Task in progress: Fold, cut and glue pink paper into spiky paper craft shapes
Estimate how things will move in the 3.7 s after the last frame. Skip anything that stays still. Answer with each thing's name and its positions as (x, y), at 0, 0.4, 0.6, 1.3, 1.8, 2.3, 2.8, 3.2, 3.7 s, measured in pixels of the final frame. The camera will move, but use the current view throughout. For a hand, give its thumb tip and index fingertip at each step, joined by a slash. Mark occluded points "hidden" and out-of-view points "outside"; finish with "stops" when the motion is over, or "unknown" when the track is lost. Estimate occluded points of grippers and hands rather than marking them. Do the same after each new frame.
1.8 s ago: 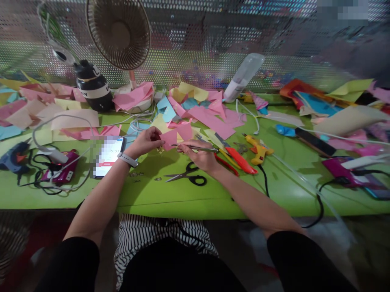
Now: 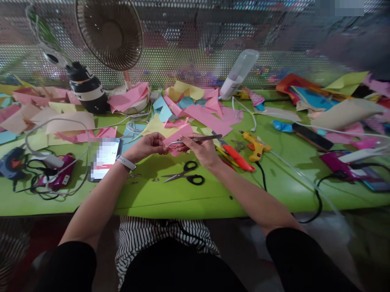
pink paper piece: (178, 140) (178, 140) (178, 142) (177, 153) stops
metal tweezers: (197, 140) (196, 139) (196, 139) (198, 136) (197, 137) (197, 137) (197, 138) (201, 135) (203, 133)
left hand: (169, 151)/(165, 144) (169, 153)/(165, 144) (169, 153)/(165, 145) (171, 160)/(166, 151) (170, 161)/(167, 152) (170, 161)/(167, 152) (170, 154)/(167, 152) (169, 155)/(166, 152) (168, 150)/(165, 150)
right hand: (181, 139)/(179, 141) (181, 141)/(178, 142) (181, 141)/(179, 142) (183, 137)/(184, 137) (182, 138)/(183, 139) (182, 138)/(183, 138) (182, 138)/(183, 138) (185, 136)/(186, 137) (190, 130)/(190, 132)

